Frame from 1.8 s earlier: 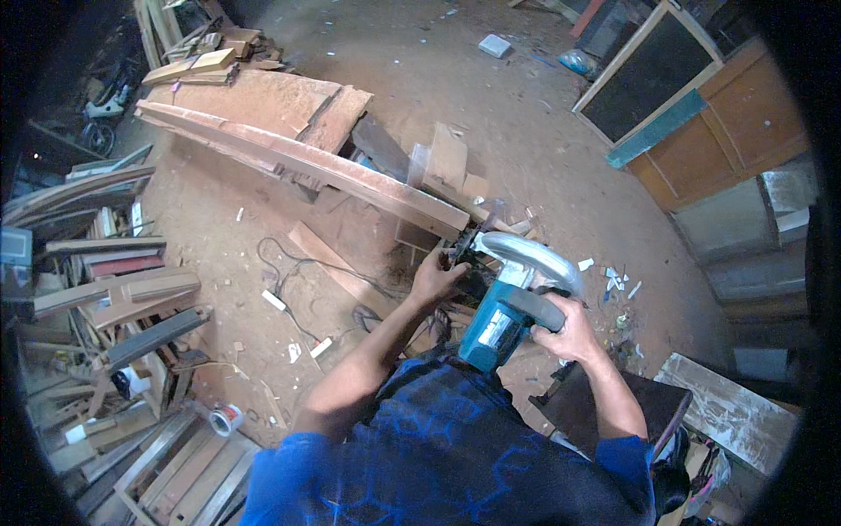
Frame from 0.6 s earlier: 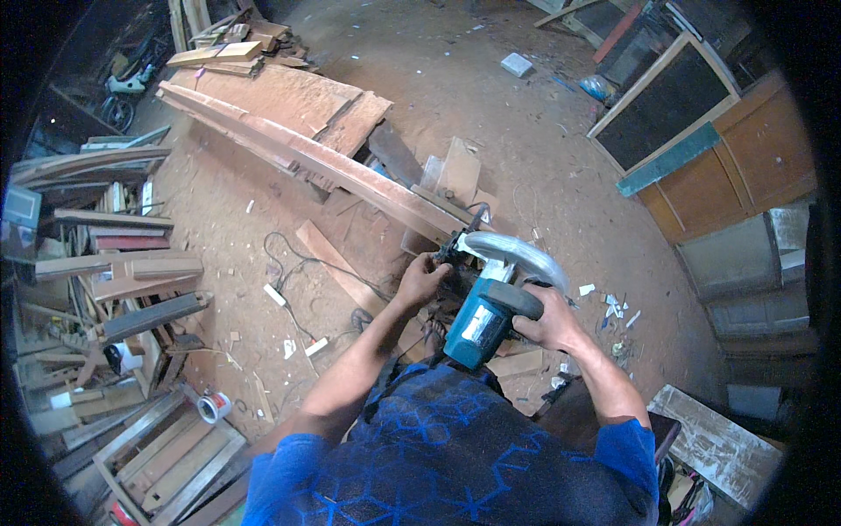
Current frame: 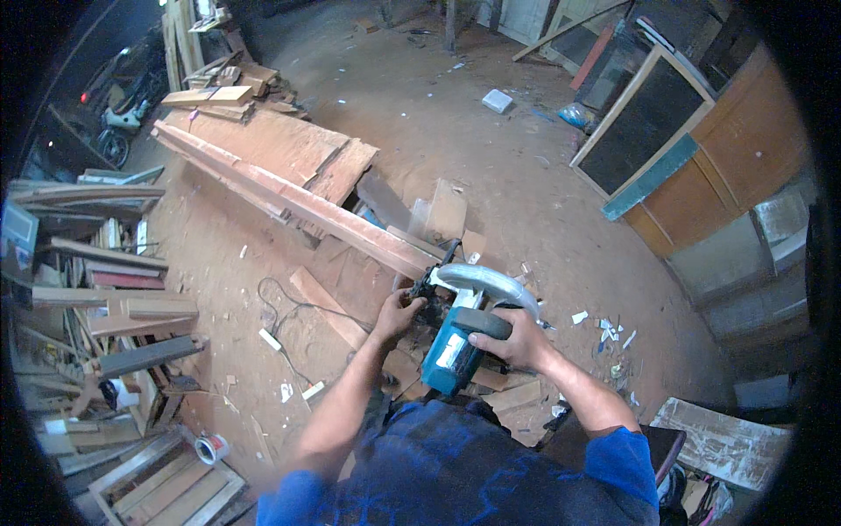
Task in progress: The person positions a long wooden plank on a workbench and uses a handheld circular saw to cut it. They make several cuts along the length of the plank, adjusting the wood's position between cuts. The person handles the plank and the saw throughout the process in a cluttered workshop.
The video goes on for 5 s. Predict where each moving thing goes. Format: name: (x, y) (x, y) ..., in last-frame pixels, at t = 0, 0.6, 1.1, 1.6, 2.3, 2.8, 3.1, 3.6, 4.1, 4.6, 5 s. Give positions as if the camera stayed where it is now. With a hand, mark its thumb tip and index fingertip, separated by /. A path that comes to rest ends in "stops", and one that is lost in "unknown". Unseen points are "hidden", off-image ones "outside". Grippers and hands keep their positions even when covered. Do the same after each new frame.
teal handheld circular saw: (469, 320) (433, 299) (413, 289) (382, 271) (347, 258) (319, 243) (304, 235) (275, 217) (256, 206) (238, 192) (225, 183)
left hand: (424, 300)/(421, 296) (399, 285)/(394, 287) (383, 277)/(381, 278) (354, 259)/(354, 263) (328, 248)/(330, 252) (303, 235)/(306, 240) (292, 228)/(295, 232) (266, 212)/(271, 219) (253, 206)/(256, 212) (235, 194)/(237, 202) (224, 187)/(227, 195)
right hand: (474, 340)/(482, 327) (434, 322)/(443, 309) (409, 311)/(424, 298) (376, 290)/(390, 280) (340, 271)/(352, 263) (308, 255)/(321, 250) (290, 243)/(302, 238) (258, 222)/(270, 218) (236, 210)/(247, 205) (218, 196)/(227, 192) (205, 188)/(212, 182)

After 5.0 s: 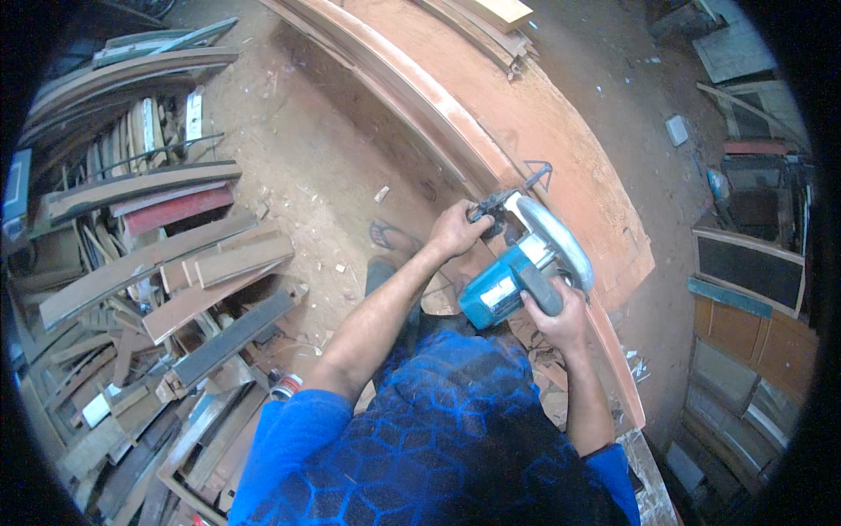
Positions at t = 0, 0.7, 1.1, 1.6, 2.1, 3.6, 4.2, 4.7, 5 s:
teal handheld circular saw: (528, 258) (497, 208) (464, 175) (420, 124) (370, 76) (286, 13) outside outside outside
left hand: (488, 218)/(475, 215) (462, 178)/(453, 175) (433, 148)/(425, 152) (396, 109)/(392, 115) (354, 70)/(352, 79) (280, 15)/(280, 23) (267, 4)/(269, 12) outside/(260, 7) outside/(257, 4)
right hand: (527, 297)/(538, 287) (500, 245)/(515, 235) (464, 203)/(477, 192) (408, 139)/(423, 133) (350, 85)/(367, 81) (256, 8)/(274, 7) outside outside outside

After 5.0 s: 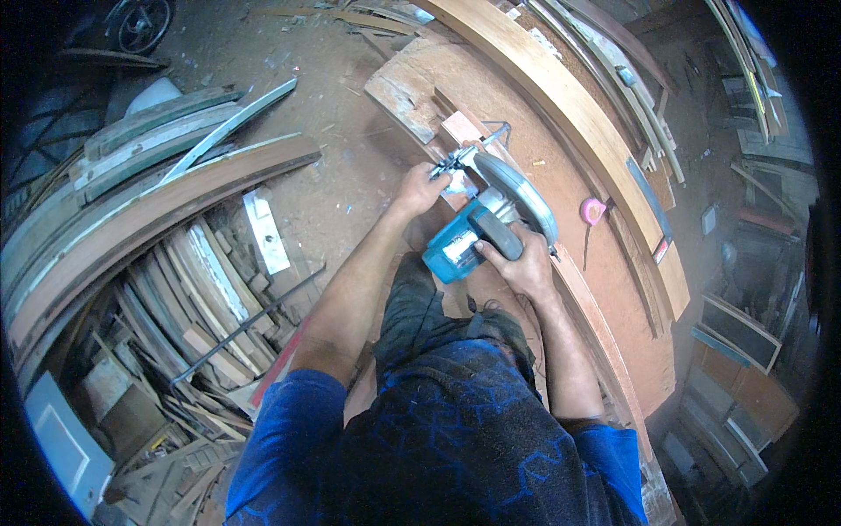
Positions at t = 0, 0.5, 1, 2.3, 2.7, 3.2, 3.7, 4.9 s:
teal handheld circular saw: (485, 210) (468, 189) (447, 168) (347, 90) (335, 172) (463, 394) (535, 435) (482, 309)
left hand: (450, 177)/(438, 179) (431, 162)/(421, 163) (414, 144)/(407, 145) (307, 64)/(296, 71) (292, 115)/(260, 113) (394, 382)/(362, 361) (452, 431)/(444, 422) (495, 451)/(497, 449)
right hand: (481, 247)/(497, 236) (461, 223)/(478, 216) (434, 196)/(455, 191) (352, 101)/(364, 94) (368, 196)/(364, 173) (502, 417)/(497, 398) (544, 443)/(541, 424) (487, 340)/(483, 334)

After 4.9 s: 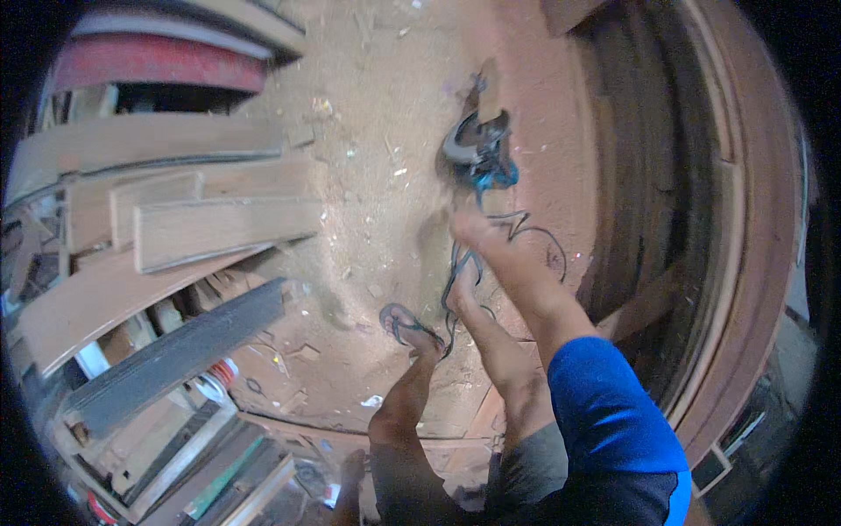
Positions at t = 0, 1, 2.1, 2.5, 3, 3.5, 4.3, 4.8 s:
long wooden plank: (760, 224) (676, 327) (667, 328) (677, 238) (656, 197) (688, 221) (696, 294) (717, 322)
left hand: (359, 449)/(364, 448) (633, 443)/(615, 429) (700, 374)/(706, 359) (771, 204)/(766, 207) (706, 366)/(676, 337) (713, 362)/(674, 335) (734, 261)/(738, 265) (752, 432)/(771, 386)
right hand: (457, 220)/(453, 210) (607, 503)/(629, 494) outside/(599, 514) (623, 495)/(611, 484) (668, 464)/(681, 430) (681, 457)/(672, 444) unknown

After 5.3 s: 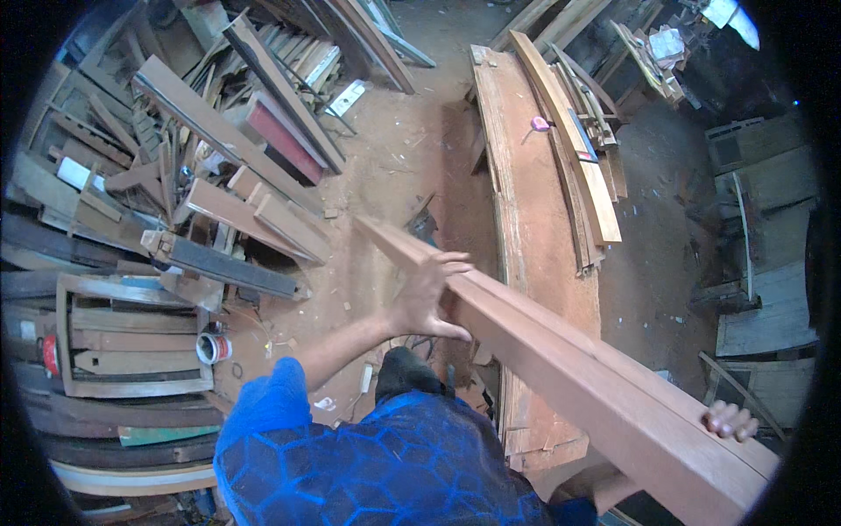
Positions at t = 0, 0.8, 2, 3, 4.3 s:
long wooden plank: (539, 345) (643, 268) (521, 253) (521, 246) (536, 236)
left hand: (468, 334)/(471, 273) (719, 437)/(757, 248) (533, 306)/(534, 313) (532, 270)/(516, 280) (341, 314)/(339, 322)
right hand: (741, 448)/(736, 436) (533, 369)/(583, 341) (490, 495)/(511, 489) (506, 488)/(530, 484) (529, 432)/(551, 429)

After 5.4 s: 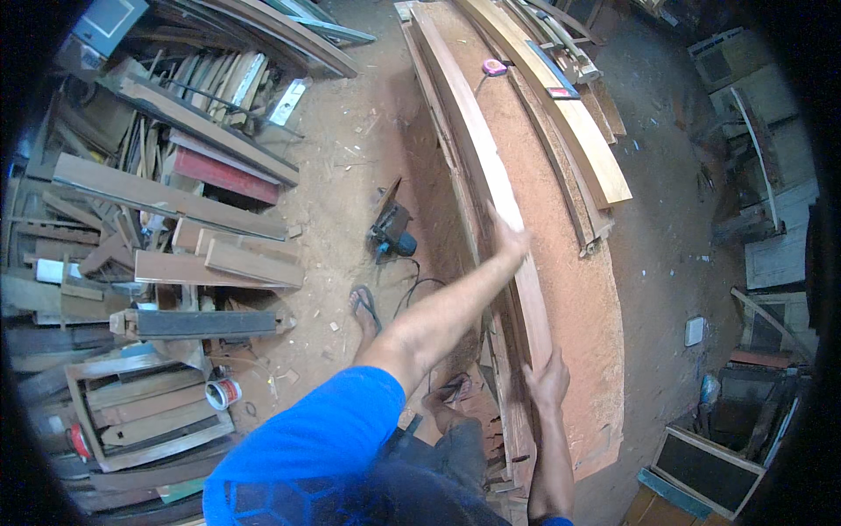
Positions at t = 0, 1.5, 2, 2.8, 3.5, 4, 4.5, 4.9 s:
teal handheld circular saw: (390, 230) (404, 236) (359, 231) outside outside outside outside outside
long wooden plank: (503, 210) (528, 427) stops
left hand: (530, 229)/(482, 200) (304, 375)/(307, 379) (306, 307)/(309, 310) outside outside outside outside outside
right hand: (525, 368)/(551, 348) (397, 267)/(401, 261) (369, 244)/(385, 246) outside outside outside outside outside

